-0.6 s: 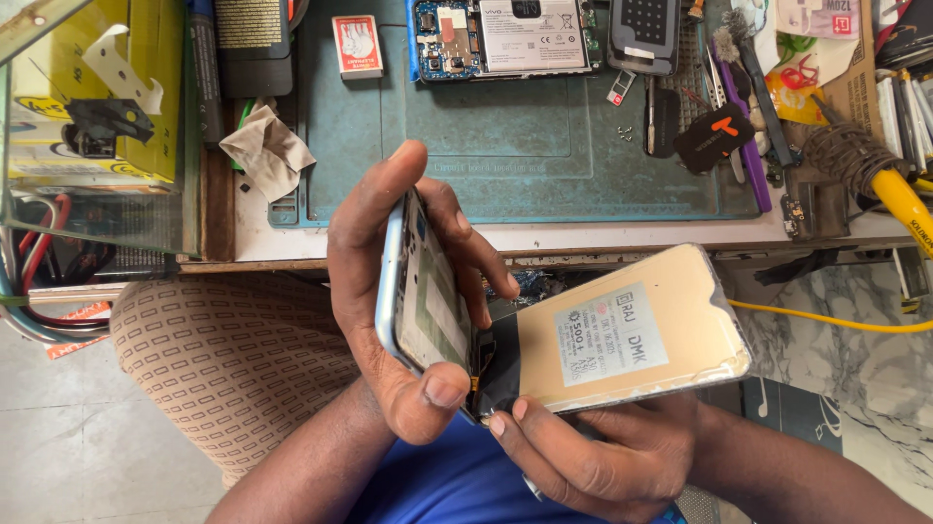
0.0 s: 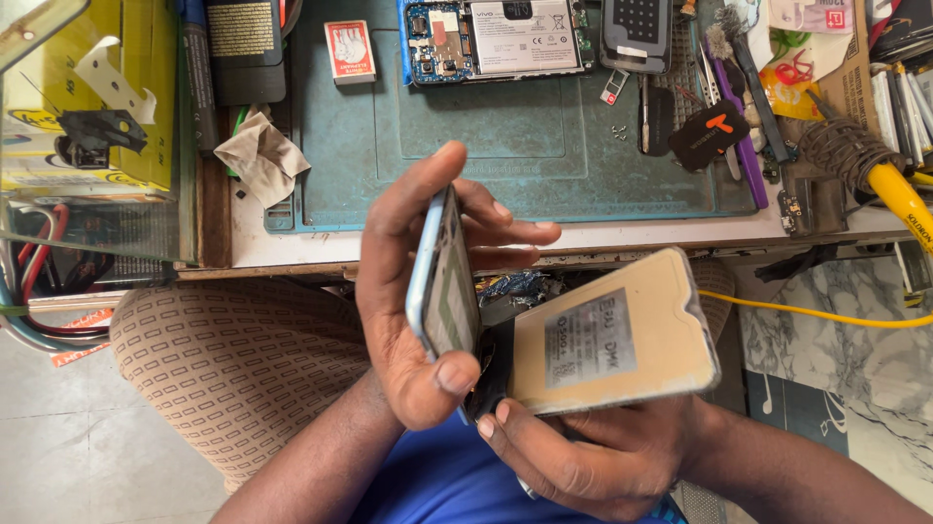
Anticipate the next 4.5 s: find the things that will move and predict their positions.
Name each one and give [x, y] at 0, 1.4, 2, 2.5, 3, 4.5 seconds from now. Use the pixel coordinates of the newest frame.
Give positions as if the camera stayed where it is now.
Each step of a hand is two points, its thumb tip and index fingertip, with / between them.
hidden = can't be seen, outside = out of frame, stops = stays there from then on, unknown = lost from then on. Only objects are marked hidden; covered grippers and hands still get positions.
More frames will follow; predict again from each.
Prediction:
opened smartphone with orange flex cable: [442, 284] [512, 177] [493, 171] [491, 173] [501, 173] [499, 178]
gray precision screwdriver: hidden [635, 186] [617, 166] [683, 172] [690, 136] [649, 115]
left hand: [471, 364]/[445, 152] [459, 233]/[414, 122] [451, 217]/[399, 158] [437, 219]/[390, 156] [456, 225]/[401, 122] [471, 227]/[439, 126]
right hand: [516, 431]/[494, 416] [591, 183]/[596, 129] [583, 164]/[589, 114] [722, 147]/[665, 143] [655, 140]/[684, 87] [620, 127]/[697, 64]

